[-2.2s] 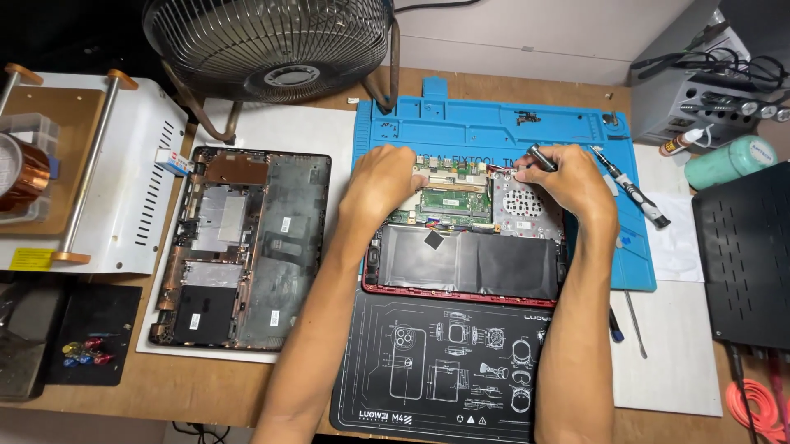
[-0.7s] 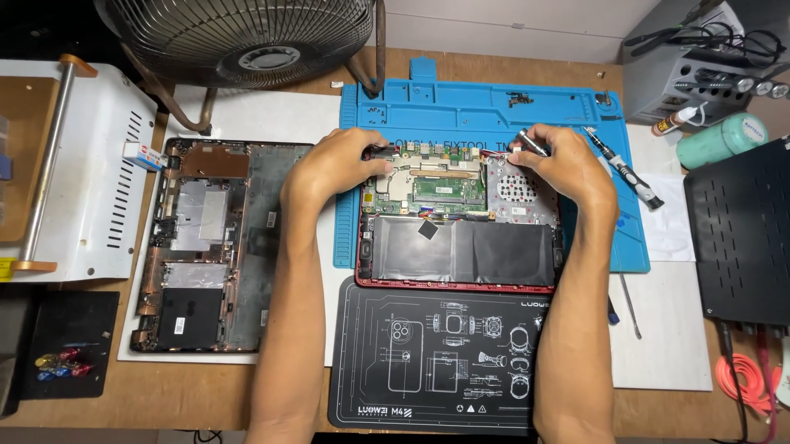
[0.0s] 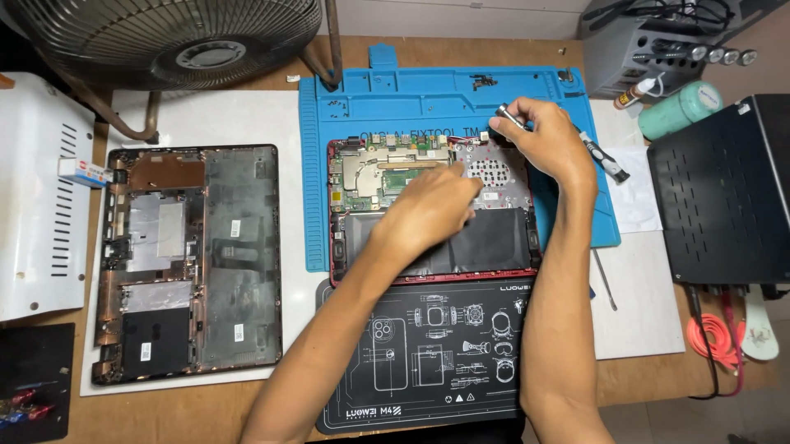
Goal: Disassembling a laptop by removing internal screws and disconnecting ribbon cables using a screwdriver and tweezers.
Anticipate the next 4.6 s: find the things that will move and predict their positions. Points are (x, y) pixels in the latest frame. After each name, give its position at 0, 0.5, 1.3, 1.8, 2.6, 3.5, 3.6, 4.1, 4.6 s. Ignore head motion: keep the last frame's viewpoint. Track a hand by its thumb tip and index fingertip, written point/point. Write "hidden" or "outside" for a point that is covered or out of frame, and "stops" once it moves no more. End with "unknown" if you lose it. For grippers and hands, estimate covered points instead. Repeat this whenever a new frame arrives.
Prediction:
flat black laptop battery: (442, 244) (435, 243) (449, 242) (465, 182) (432, 133) (324, 187) (306, 206) (233, 266) (234, 259)
black precision screwdriver with silver cap: (511, 118) (531, 113) (496, 120) (446, 114) (497, 81) (403, 129) (384, 142) (338, 183) (359, 164)
left hand: (465, 218)/(468, 199) (484, 239)/(477, 199) (496, 215)/(496, 207) (463, 155)/(515, 159) (425, 147)/(412, 115) (367, 197)/(319, 141) (343, 213)/(290, 159) (259, 257)/(204, 224) (267, 249)/(216, 222)
right hand: (503, 124)/(506, 130) (521, 115)/(522, 119) (473, 129)/(483, 152) (447, 120)/(433, 116) (459, 85)/(456, 79) (360, 140)/(375, 140) (344, 158)/(351, 149) (307, 202)/(305, 191) (326, 181)/(326, 172)

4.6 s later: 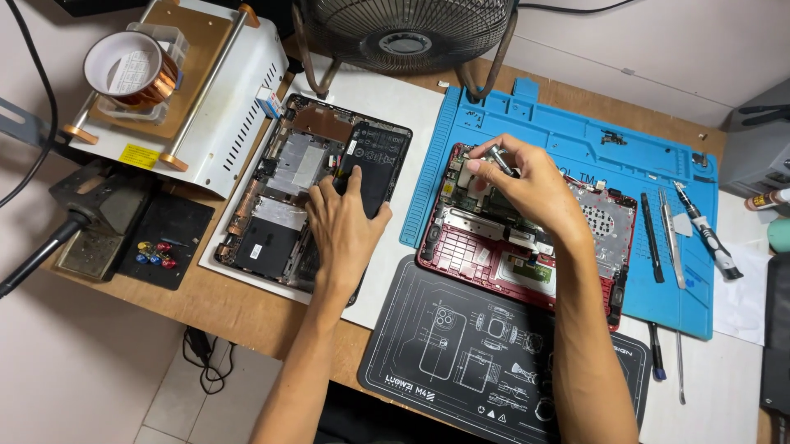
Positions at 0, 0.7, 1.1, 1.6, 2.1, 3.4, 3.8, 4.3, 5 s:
black precision screwdriver with silver cap: (501, 162) (520, 158) (526, 154) (560, 161) (554, 170) (490, 203) stops
left hand: (383, 209)/(353, 173) (382, 205)/(367, 177) (372, 208)/(367, 186) (380, 210)/(372, 184) (433, 214)/(433, 201) (447, 222)/(451, 210) stops
right hand: (469, 165)/(468, 159) (488, 156)/(487, 151) (493, 155)/(494, 150) (542, 162)/(546, 172) (545, 177)/(548, 185) (464, 212)/(466, 215) (466, 214)/(465, 214) (468, 217)/(464, 214) (467, 214)/(460, 208)

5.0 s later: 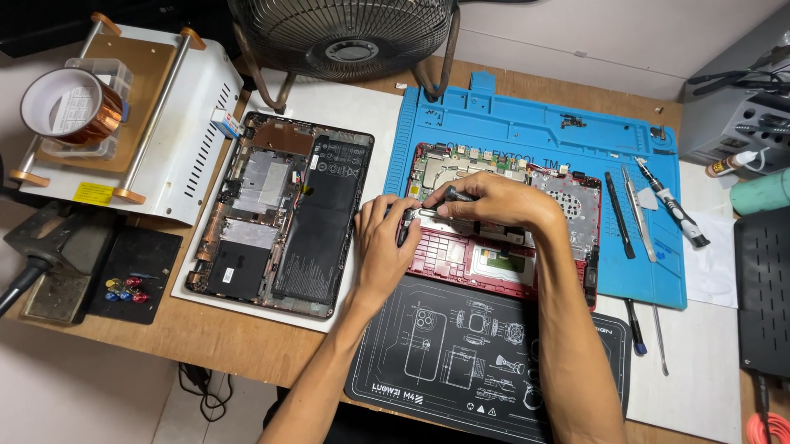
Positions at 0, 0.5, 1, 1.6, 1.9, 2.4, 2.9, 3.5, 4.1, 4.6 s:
right hand: (433, 213)/(427, 208) (433, 215)/(427, 211) (436, 211)/(428, 207) (430, 210)/(424, 207) (430, 226)/(427, 217) (435, 230)/(431, 221) (434, 228)/(428, 214) (435, 231)/(429, 213) (436, 225)/(426, 211) (434, 225)/(426, 214)

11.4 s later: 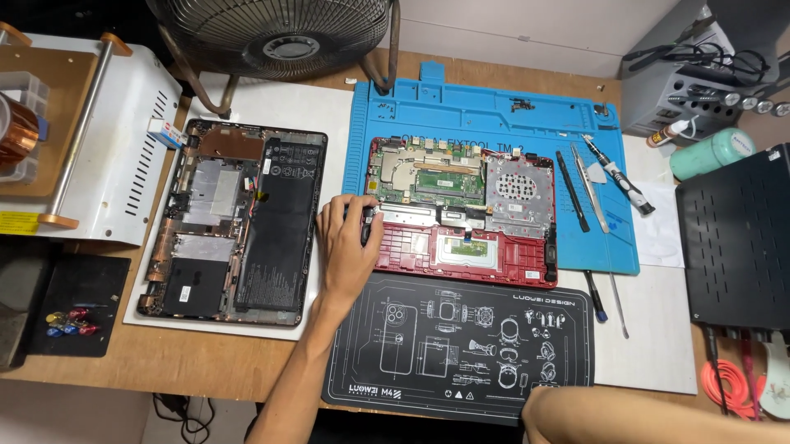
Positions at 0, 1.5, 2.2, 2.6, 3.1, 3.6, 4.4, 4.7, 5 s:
black precision screwdriver with silver cap: hidden (538, 113) (526, 110) (526, 114) (524, 112) (525, 104) stops
right hand: (777, 165)/outside (562, 120)/(558, 114) (541, 121)/(536, 112) (542, 124)/(542, 107) (540, 128)/(547, 103) (544, 128)/(554, 101) (568, 167)/(578, 163) (565, 194)/(577, 183) (580, 185)/(595, 175)

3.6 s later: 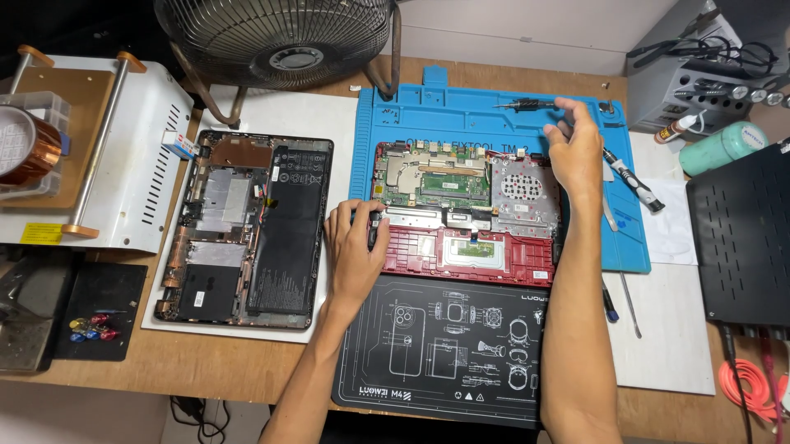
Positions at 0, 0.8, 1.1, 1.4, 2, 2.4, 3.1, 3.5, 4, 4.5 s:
silver metal tweezers: (607, 210) (607, 210) (607, 210) (599, 186) (597, 182) (587, 140) (662, 108) (656, 90) (656, 89) (669, 92)
left hand: (384, 222)/(382, 214) (382, 221)/(382, 212) (383, 222)/(382, 210) (382, 222)/(382, 211) (383, 221)/(381, 211) (383, 221)/(381, 210) (382, 221)/(380, 211) (382, 222)/(380, 211) (380, 220)/(378, 209) (425, 229)/(423, 215)
right hand: (549, 127)/(557, 100) (574, 166)/(584, 162) (571, 193)/(584, 181) (587, 184)/(601, 173) (591, 183)/(599, 178) (589, 138)/(595, 137) (627, 102)/(633, 86) (645, 88)/(626, 92) stops

